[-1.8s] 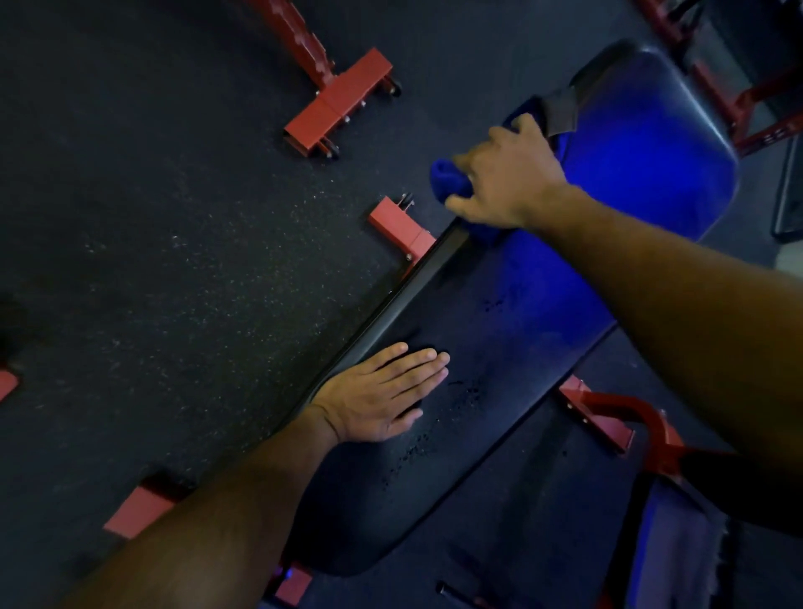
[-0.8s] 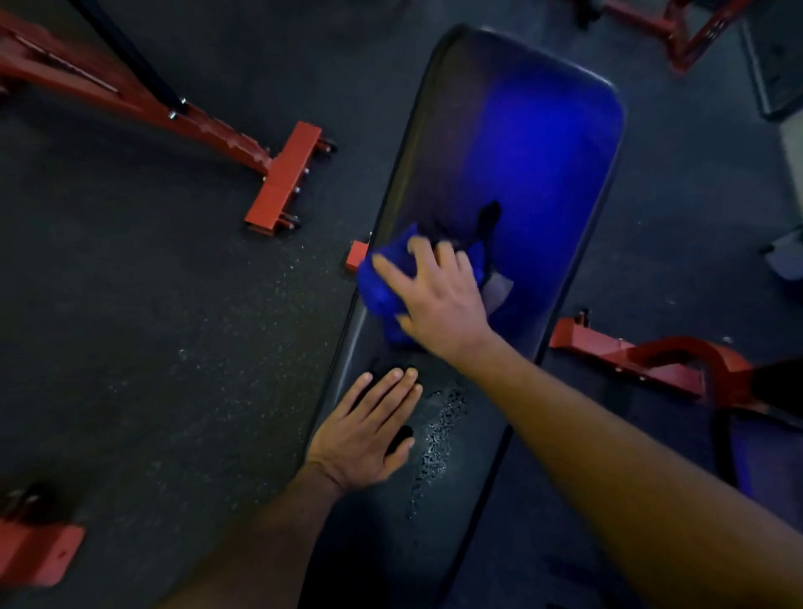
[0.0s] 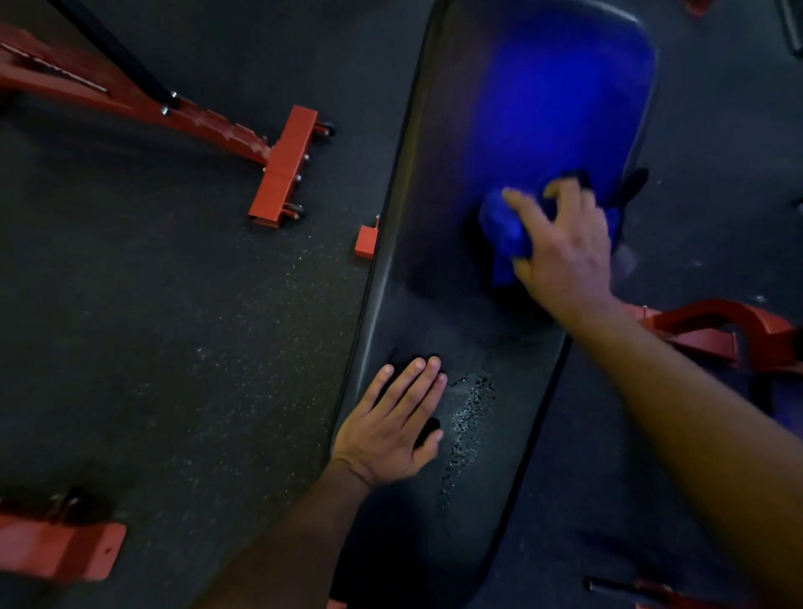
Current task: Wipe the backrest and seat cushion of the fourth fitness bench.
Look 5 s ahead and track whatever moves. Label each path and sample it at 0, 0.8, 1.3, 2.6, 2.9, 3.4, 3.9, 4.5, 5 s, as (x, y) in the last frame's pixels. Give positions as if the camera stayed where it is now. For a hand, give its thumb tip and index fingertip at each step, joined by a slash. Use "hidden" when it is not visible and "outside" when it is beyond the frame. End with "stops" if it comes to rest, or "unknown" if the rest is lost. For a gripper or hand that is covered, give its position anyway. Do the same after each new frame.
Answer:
blue cleaning cloth: (527, 231) (598, 306) (563, 391) (545, 339) (557, 328) (506, 417) (485, 413) (452, 406) (380, 415)
left hand: (434, 422)/(434, 367) (435, 419)/(434, 364) (528, 239)/(562, 184) (520, 226)/(564, 176) (519, 228)/(564, 178) (518, 229)/(561, 179) (516, 231)/(561, 177) (521, 233)/(561, 179) (523, 234)/(561, 182)
right hand: (512, 242)/(511, 179) (597, 324)/(619, 279) (550, 412)/(596, 376) (530, 369)/(562, 321) (541, 350)/(574, 301) (478, 446)/(516, 384) (486, 395)/(518, 410) (436, 403)/(478, 408) (360, 419)/(419, 411)

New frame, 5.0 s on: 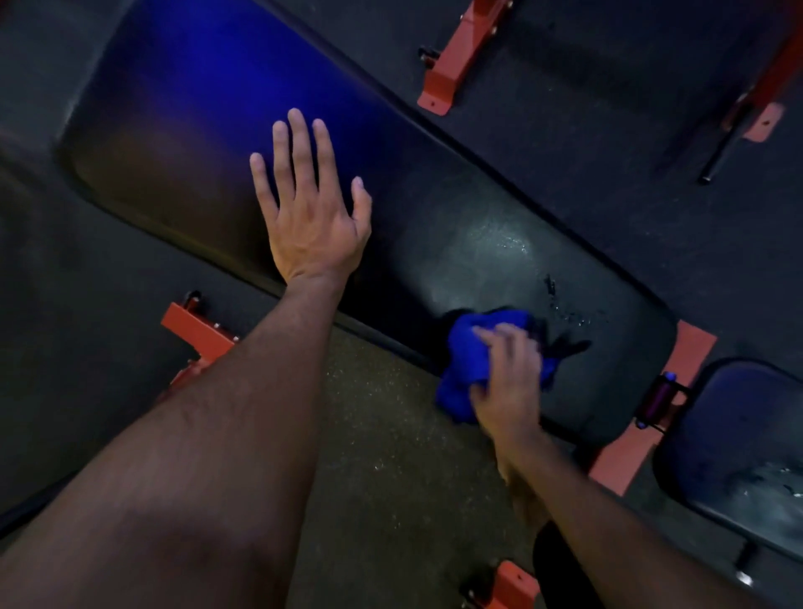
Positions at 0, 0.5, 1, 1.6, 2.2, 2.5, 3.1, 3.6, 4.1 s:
blue cleaning cloth: (481, 359) (443, 336) (598, 381) (587, 285) (574, 283) (607, 336) (579, 390) (612, 407) (568, 397)
left hand: (351, 179)/(306, 122) (352, 177)/(312, 123) (509, 245)/(526, 187) (515, 244)/(536, 203) (514, 243)/(537, 201) (518, 247)/(539, 202) (508, 303)/(559, 265) (511, 296)/(548, 264) (512, 295)/(550, 264)
right hand: (479, 376)/(489, 324) (437, 361)/(445, 306) (618, 355)/(629, 356) (530, 265)/(572, 239) (517, 283)/(561, 246) (579, 319)/(614, 301) (555, 408)/(588, 364) (608, 388)/(632, 395) (533, 373)/(584, 367)

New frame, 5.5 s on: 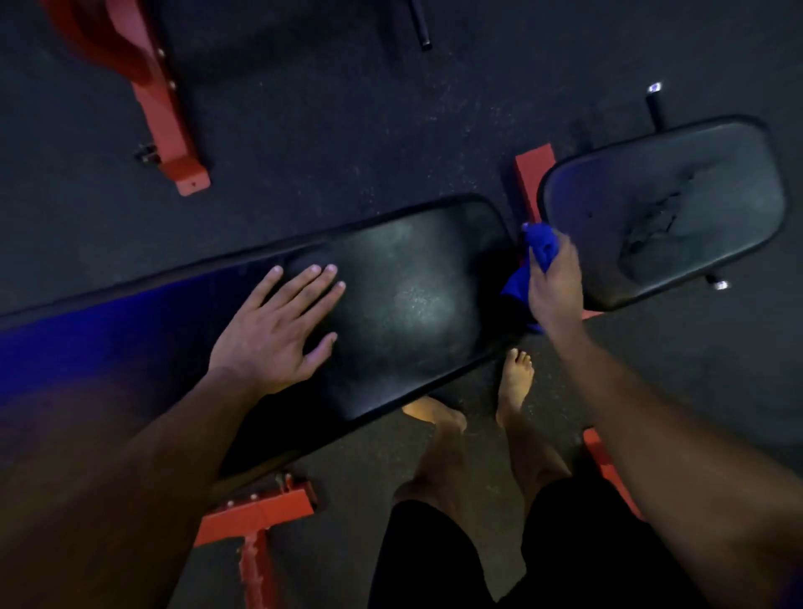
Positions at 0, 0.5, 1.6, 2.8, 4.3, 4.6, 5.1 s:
blue cleaning cloth: (533, 267) (469, 203) (527, 314) (509, 357) (373, 219) (456, 186) (574, 258)
left hand: (331, 332)/(330, 282) (422, 274)/(418, 224) (424, 272)/(422, 221) (425, 277)/(425, 226) (309, 339)/(311, 289) (310, 338)/(311, 284) (317, 343)/(310, 292)
right hand: (532, 254)/(543, 235) (456, 201)/(460, 188) (525, 307)/(529, 302) (502, 341)/(512, 339) (356, 210)/(361, 200) (445, 179)/(452, 173) (598, 239)/(600, 244)

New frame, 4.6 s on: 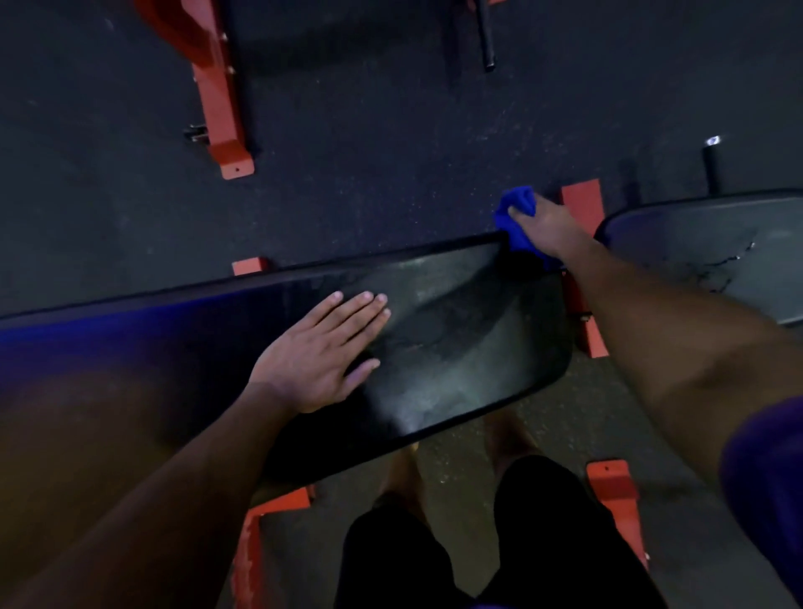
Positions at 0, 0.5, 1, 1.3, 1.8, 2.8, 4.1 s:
blue cleaning cloth: (519, 220) (634, 313) (623, 313) (568, 281) (575, 260) (716, 352) (783, 322)
left hand: (372, 357)/(378, 303) (383, 365)/(377, 311) (534, 313)/(539, 272) (522, 311)/(525, 271) (523, 311)/(527, 269) (729, 264)/(769, 231) (728, 264)/(768, 232)
right hand: (511, 212)/(516, 206) (664, 300)/(661, 303) (643, 302)/(638, 293) (569, 284)/(569, 270) (578, 254)/(580, 236) (720, 351)/(757, 357) outside

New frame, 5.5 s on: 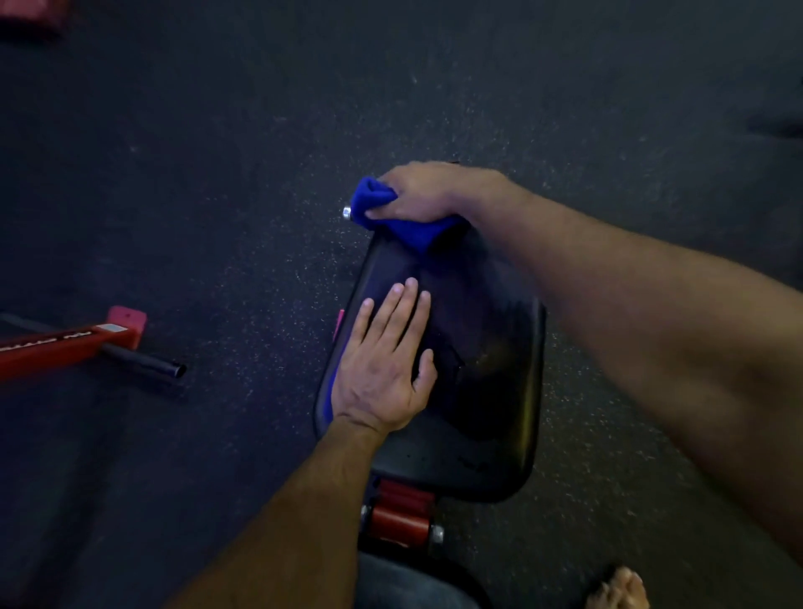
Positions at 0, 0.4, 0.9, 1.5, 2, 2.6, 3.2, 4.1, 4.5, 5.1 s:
blue cleaning cloth: (398, 216) (501, 213) (509, 213) (570, 261) (481, 515) (348, 498) (405, 516) (631, 374) (431, 203) (373, 224)
left hand: (423, 347)/(414, 292) (424, 350)/(415, 294) (422, 350)/(416, 293) (422, 350)/(418, 294) (428, 359)/(426, 298) (426, 365)/(429, 301) (424, 363)/(427, 300) (427, 365)/(430, 299) (425, 356)/(427, 293) (418, 356)/(422, 298)
right hand: (378, 212)/(394, 214) (461, 206)/(472, 220) (477, 208)/(483, 219) (573, 236)/(562, 239) (493, 507)/(502, 496) (330, 510)/(375, 486) (374, 544)/(443, 509) (653, 379)/(672, 334) (442, 208)/(410, 191) (382, 232)/(374, 216)

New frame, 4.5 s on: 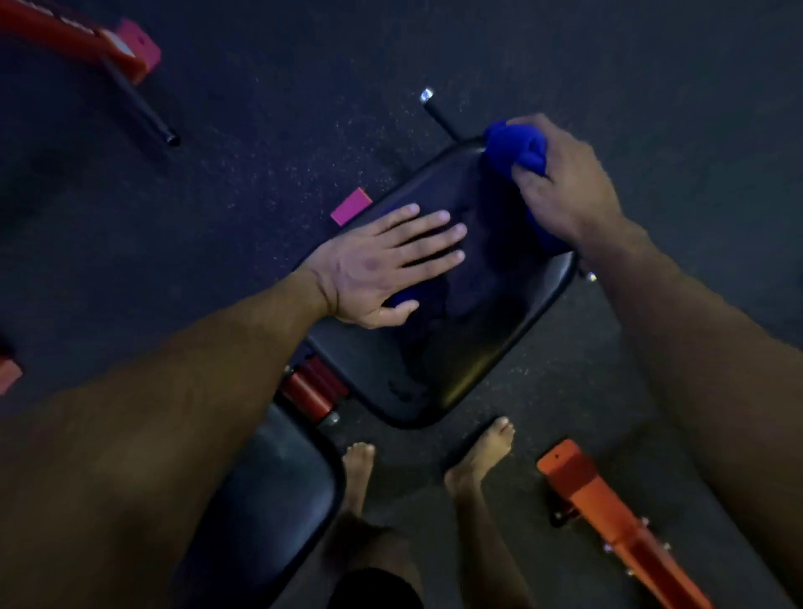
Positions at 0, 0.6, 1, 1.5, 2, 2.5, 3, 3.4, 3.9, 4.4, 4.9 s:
blue cleaning cloth: (521, 161) (455, 140) (455, 141) (467, 148) (291, 261) (366, 205) (267, 305) (308, 249) (279, 287) (347, 292) (332, 302)
left hand: (416, 291)/(456, 239) (412, 287)/(449, 241) (411, 287)/(377, 238) (380, 287)/(345, 327) (379, 296)/(340, 332) (377, 297)/(339, 331) (380, 299)/(340, 333) (380, 297)/(340, 331) (382, 297)/(343, 331) (342, 473)/(274, 470) (272, 487)/(198, 478)
right hand: (527, 174)/(511, 134) (458, 155)/(461, 132) (455, 152)/(462, 127) (465, 163)/(430, 157) (279, 292)/(284, 285) (397, 209)/(357, 218) (275, 324)/(279, 324) (303, 264)/(285, 275) (284, 287)/(265, 299) (329, 317)/(313, 284) (338, 356)/(309, 335)

